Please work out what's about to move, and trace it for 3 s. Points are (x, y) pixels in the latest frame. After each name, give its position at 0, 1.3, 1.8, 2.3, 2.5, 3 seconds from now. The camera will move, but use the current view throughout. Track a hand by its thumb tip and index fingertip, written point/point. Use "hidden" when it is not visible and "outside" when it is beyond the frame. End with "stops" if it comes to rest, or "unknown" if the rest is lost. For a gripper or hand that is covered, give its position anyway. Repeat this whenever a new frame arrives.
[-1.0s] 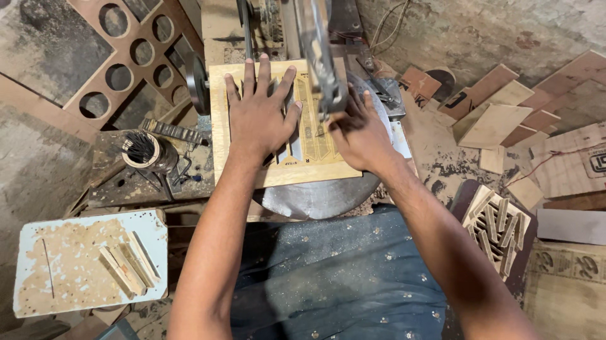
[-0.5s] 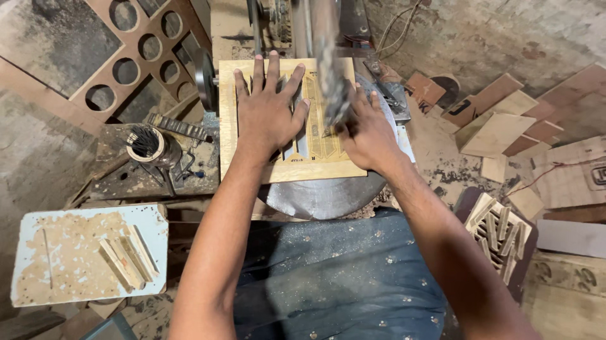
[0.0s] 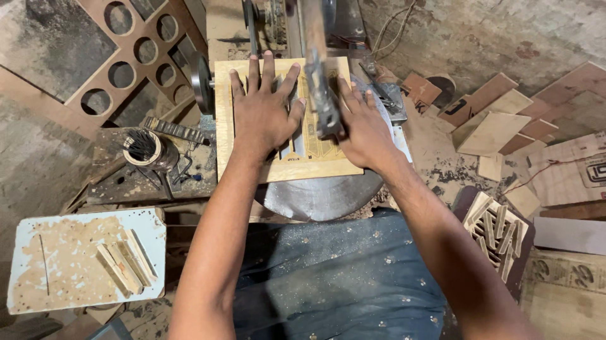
slotted plywood board with paper template: (288, 120) (284, 114) (283, 113) stops
left hand: (301, 101)/(296, 64) (298, 94)/(291, 58) (293, 91)/(283, 56) (289, 90)/(275, 56) (284, 91)/(266, 57) (289, 87)/(273, 55)
right hand: (336, 131)/(334, 102) (339, 125)/(337, 89) (340, 129)/(334, 90) (342, 125)/(335, 88) (340, 131)/(334, 79) (339, 129)/(335, 89)

